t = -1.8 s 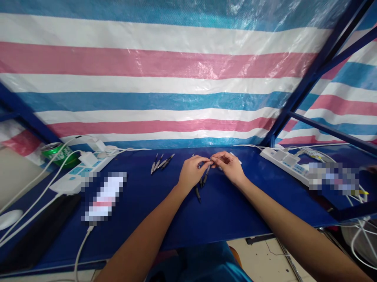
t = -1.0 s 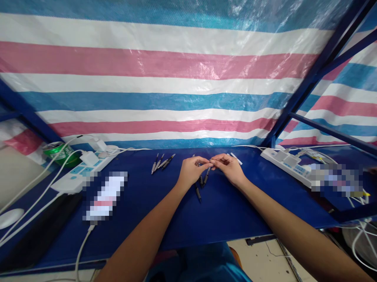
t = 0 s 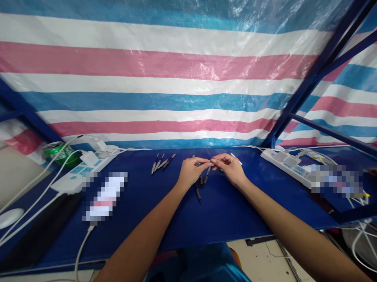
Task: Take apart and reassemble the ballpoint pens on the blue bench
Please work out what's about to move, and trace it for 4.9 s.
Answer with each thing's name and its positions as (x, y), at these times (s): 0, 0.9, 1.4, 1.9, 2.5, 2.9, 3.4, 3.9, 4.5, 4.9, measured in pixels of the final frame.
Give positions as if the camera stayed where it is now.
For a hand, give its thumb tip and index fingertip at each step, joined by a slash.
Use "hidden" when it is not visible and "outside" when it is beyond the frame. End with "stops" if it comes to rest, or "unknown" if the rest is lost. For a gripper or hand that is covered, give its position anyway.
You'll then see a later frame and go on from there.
right hand: (214, 162)/(214, 160) (212, 165)/(211, 159) (214, 164)/(214, 157) (215, 164)/(214, 158) (215, 165)/(214, 159) (213, 168)/(212, 162) (210, 168)/(207, 163) (214, 164)/(212, 159) (214, 165)/(214, 158) (215, 163)/(211, 159)

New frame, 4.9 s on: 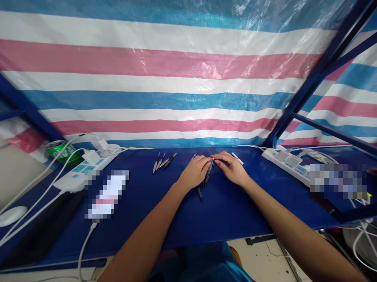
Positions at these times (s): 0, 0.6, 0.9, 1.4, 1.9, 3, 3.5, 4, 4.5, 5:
left hand: (211, 164)/(215, 162) (216, 162)/(217, 158) (218, 166)/(221, 161) (220, 168)/(223, 169) (219, 166)/(222, 164) (205, 154)/(208, 156) (204, 153)/(206, 154) (203, 152)/(204, 152) (195, 147)/(196, 149) (192, 148)/(191, 151)
right hand: (216, 163)/(212, 159) (223, 155)/(223, 151) (222, 157)/(223, 152) (218, 161)/(217, 157) (220, 159)/(219, 156) (216, 167)/(216, 164) (222, 162)/(220, 160) (221, 163)/(220, 162) (215, 165)/(213, 165) (226, 157)/(224, 157)

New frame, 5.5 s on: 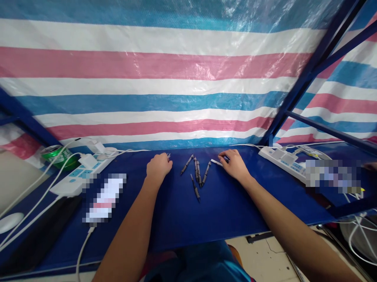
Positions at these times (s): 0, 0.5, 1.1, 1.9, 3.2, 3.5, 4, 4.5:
black-grip ballpoint pen: (196, 190) (196, 190) (196, 190) (197, 189) (209, 160) (212, 161) (212, 164) (207, 168)
left hand: (171, 162)/(167, 162) (167, 161)/(161, 160) (166, 162)/(163, 162) (186, 153)/(189, 155) (196, 157)/(197, 163) (200, 162)/(202, 168) (196, 170)/(207, 161) (204, 171)/(209, 169)
right hand: (220, 158)/(219, 158) (219, 158)/(218, 159) (216, 160)/(215, 161) (194, 192)/(201, 193) (208, 163)/(210, 163) (209, 166)/(209, 161) (208, 168)/(206, 163) (210, 162)/(212, 174)

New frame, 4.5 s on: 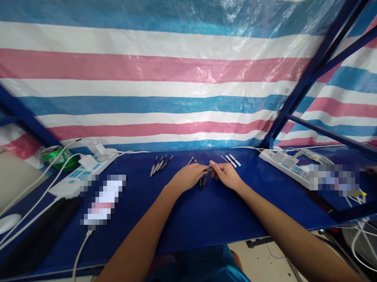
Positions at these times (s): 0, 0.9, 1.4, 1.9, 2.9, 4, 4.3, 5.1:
black-grip ballpoint pen: (166, 164) (166, 164) (166, 164) (166, 164) (166, 164) (171, 160) (172, 159) (200, 166)
gray and black ballpoint pen: hidden hidden hidden hidden (190, 163) (195, 176) (195, 175) hidden
left hand: (205, 174)/(210, 171) (204, 173)/(208, 172) (204, 172)/(208, 171) (202, 166)/(205, 161) (191, 165)/(193, 161) (179, 161)/(179, 154) (172, 161)/(175, 155) (203, 168)/(207, 164)
right hand: (211, 164)/(213, 176) (210, 167)/(213, 176) (210, 168)/(216, 177) (210, 167)/(212, 175) (204, 177)/(203, 171) (196, 195)/(192, 167) (197, 195)/(192, 166) (209, 164)/(208, 163)

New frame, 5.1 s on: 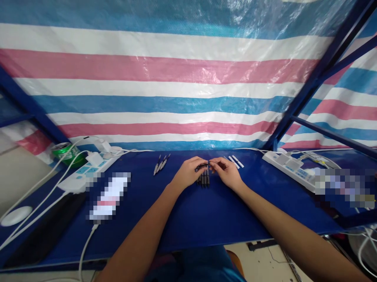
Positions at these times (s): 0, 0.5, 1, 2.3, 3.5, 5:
white pen barrel: hidden hidden (220, 166) (216, 168) (214, 172) (214, 172)
black-grip ballpoint pen: (202, 166) (202, 168) (195, 158) (201, 170) stops
left hand: (205, 168)/(209, 164) (204, 170)/(207, 166) (197, 160)/(197, 159) (205, 170)/(207, 171) (205, 175)/(207, 176) (204, 173)/(208, 165)
right hand: (211, 165)/(210, 163) (209, 168)/(207, 166) (217, 166)/(218, 166) (212, 168)/(208, 166) (210, 174)/(207, 172) (210, 174)/(208, 168)

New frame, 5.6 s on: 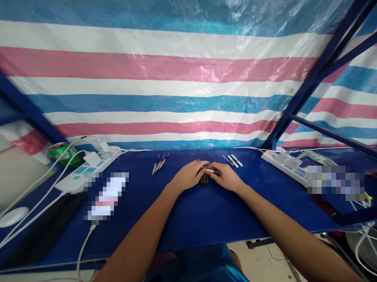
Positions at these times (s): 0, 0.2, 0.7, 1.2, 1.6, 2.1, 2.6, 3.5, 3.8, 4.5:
left hand: (205, 170)/(210, 165) (206, 171)/(210, 165) (206, 172)/(210, 165) (207, 172)/(210, 170) (207, 173)/(209, 173) (208, 173)/(210, 173) (208, 173)/(210, 173) (206, 175)/(211, 169) (205, 176)/(211, 171) (206, 175)/(209, 175)

